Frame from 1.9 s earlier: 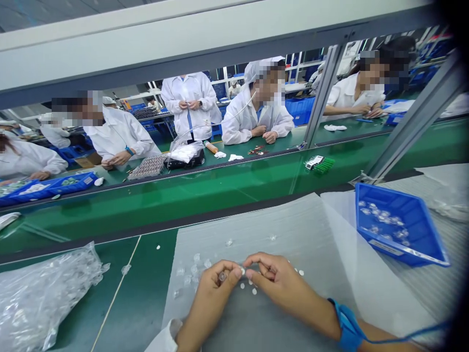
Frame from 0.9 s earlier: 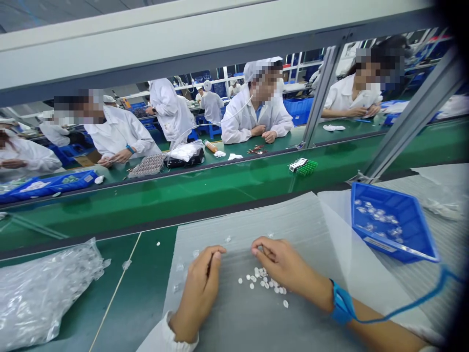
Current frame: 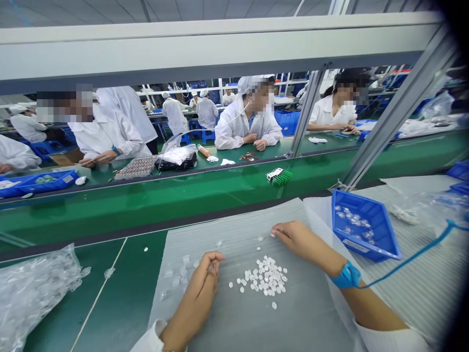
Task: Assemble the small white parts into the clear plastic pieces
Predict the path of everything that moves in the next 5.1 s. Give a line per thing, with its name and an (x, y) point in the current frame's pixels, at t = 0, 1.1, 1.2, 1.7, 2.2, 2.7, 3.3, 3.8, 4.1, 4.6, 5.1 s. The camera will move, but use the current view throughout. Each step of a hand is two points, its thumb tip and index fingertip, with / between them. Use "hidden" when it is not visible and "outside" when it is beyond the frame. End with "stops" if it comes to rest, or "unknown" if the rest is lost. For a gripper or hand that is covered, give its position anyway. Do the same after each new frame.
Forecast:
clear plastic piece: (211, 268) hidden hidden hidden (218, 261) (226, 272) (228, 278) (228, 276) (228, 276) (226, 263) (231, 266)
small white disc: hidden hidden hidden hidden (236, 268) (235, 269) (233, 282) (233, 279) (234, 277) (239, 264) (235, 268)
left hand: (214, 263)/(222, 260) (228, 273)/(238, 269) (229, 271)/(238, 266) (222, 263)/(230, 273) (218, 260)/(223, 248) (231, 276)/(225, 267) (233, 282)/(229, 276) (229, 277)/(227, 272) (231, 277)/(226, 273) (227, 269)/(225, 260) (230, 270)/(229, 265)
right hand: (271, 233)/(271, 242) (270, 239)/(268, 239) (271, 238)/(269, 235) (261, 245)/(245, 244) (235, 269)/(230, 267) (245, 277)/(235, 272) (245, 288)/(232, 287) (236, 284)/(230, 279) (236, 282)/(229, 277) (243, 270)/(241, 260) (240, 273)/(236, 267)

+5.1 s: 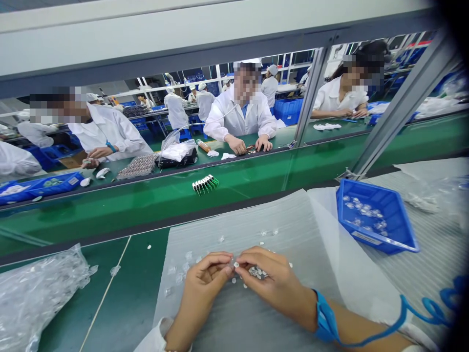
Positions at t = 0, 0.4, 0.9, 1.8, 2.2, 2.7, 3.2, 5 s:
left hand: (231, 267)/(230, 261) (235, 274)/(229, 263) (237, 275)/(231, 264) (234, 267)/(234, 266) (234, 270)/(233, 266) (236, 274)/(235, 274) (232, 270)/(238, 266) unknown
right hand: (241, 270)/(237, 265) (241, 272)/(235, 269) (240, 271)/(234, 269) (238, 274)/(230, 268) (236, 277)/(229, 264) (237, 276)/(230, 270) (237, 270)/(229, 268) (288, 263)/(280, 257)

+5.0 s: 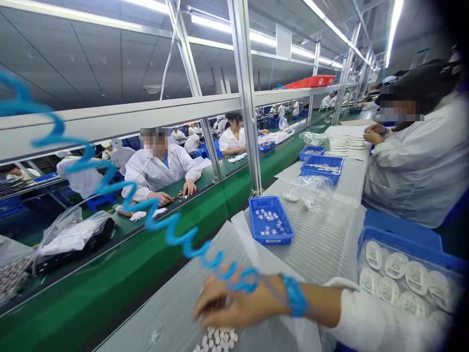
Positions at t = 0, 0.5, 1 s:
right hand: (201, 331)/(198, 328) (272, 226)/(264, 226) (265, 225)/(261, 226)

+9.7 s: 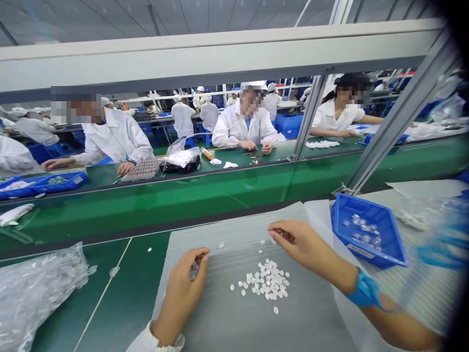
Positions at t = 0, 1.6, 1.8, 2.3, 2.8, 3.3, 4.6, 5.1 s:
clear plastic piece: (114, 271) (113, 274) (113, 279) (187, 246) (202, 251) (229, 256) (234, 257) (235, 260)
left hand: (208, 257)/(211, 253) (119, 259)/(118, 254) (116, 274)/(119, 266) (186, 234)/(192, 234) (209, 242)/(212, 238) (230, 257)/(229, 247) (234, 260)/(233, 252) (238, 267)/(237, 259)

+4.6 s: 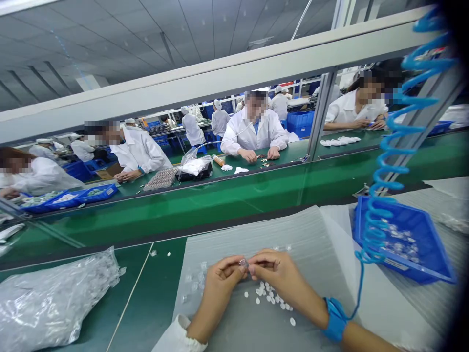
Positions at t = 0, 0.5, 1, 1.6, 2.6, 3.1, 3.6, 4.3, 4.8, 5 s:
clear plastic piece: (243, 264) (245, 267) (246, 272) (250, 282) hidden hidden hidden hidden hidden hidden
small white disc: (247, 266) (246, 267) (247, 272) (250, 281) hidden hidden hidden hidden hidden hidden
clear plastic piece: hidden hidden hidden hidden hidden (212, 258) (220, 261) (240, 258) (239, 256) (237, 254)
left hand: (246, 266)/(245, 258) (250, 273)/(249, 265) (250, 273)/(250, 267) (252, 283)/(254, 279) (239, 257)/(245, 253) (214, 258)/(216, 254) (221, 261)/(224, 263) (239, 258)/(239, 254) stops
right hand: (249, 266)/(247, 267) (248, 270)/(249, 270) (250, 274)/(250, 274) (250, 280)/(256, 281) (266, 267)/(263, 270) (260, 291)/(260, 300) (256, 276)/(251, 281) (253, 265)/(251, 265) (254, 264)/(252, 261) (254, 263)/(256, 265)

